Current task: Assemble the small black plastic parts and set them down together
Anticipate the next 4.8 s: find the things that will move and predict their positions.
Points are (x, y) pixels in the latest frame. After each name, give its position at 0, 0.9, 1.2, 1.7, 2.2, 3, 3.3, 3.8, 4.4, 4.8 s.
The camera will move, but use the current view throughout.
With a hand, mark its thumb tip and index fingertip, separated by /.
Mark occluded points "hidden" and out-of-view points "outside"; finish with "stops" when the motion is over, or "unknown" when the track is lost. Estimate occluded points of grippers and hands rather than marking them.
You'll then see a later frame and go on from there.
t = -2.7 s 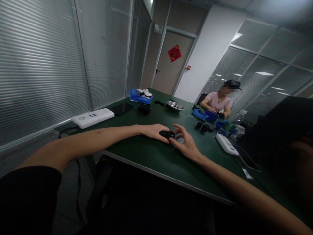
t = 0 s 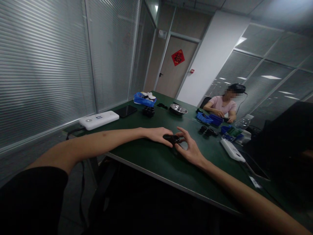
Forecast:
right hand: (175, 144)/(177, 128) (175, 144)/(177, 128) (175, 144)/(177, 128) (174, 144)/(178, 128) (176, 145)/(177, 128) (174, 143)/(177, 128) (180, 137)/(183, 126) (179, 141)/(176, 136) (177, 142)/(177, 133) (180, 141)/(178, 133)

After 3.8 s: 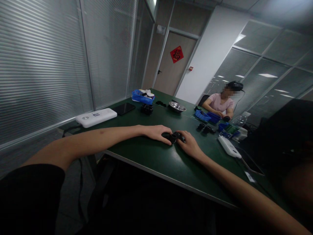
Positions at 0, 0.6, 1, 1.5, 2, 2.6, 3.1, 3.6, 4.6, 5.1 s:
right hand: (177, 139)/(175, 133) (176, 140)/(175, 131) (178, 139)/(177, 131) (178, 139)/(176, 133) (178, 138)/(176, 133) (178, 139)/(176, 132) (178, 139)/(176, 132) (178, 139)/(175, 132) (175, 140)/(169, 130) (175, 138)/(177, 124)

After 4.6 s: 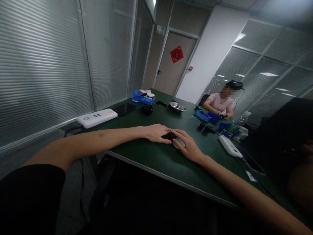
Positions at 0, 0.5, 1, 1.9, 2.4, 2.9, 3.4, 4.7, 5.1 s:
small black plastic assembly: (171, 136) (175, 133) (176, 132) (161, 116) (154, 111) stops
small black plastic assembly: (207, 129) (207, 129) (207, 129) (207, 129) (207, 129) (207, 129) (207, 131) (170, 137) (170, 137)
left hand: (173, 144)/(174, 134) (171, 141)/(168, 141) (171, 146)/(178, 145) (166, 130)/(166, 125) (162, 125)/(160, 120) (162, 125)/(160, 121) (162, 126)/(160, 121) (167, 141)/(173, 138) (169, 146)/(174, 138)
right hand: (175, 140)/(169, 129) (175, 137)/(178, 123) (178, 141)/(180, 123) (178, 140)/(178, 124) (178, 140)/(177, 127) (186, 134)/(184, 128) (206, 134)/(211, 126) (173, 142)/(174, 133) (173, 141)/(174, 135)

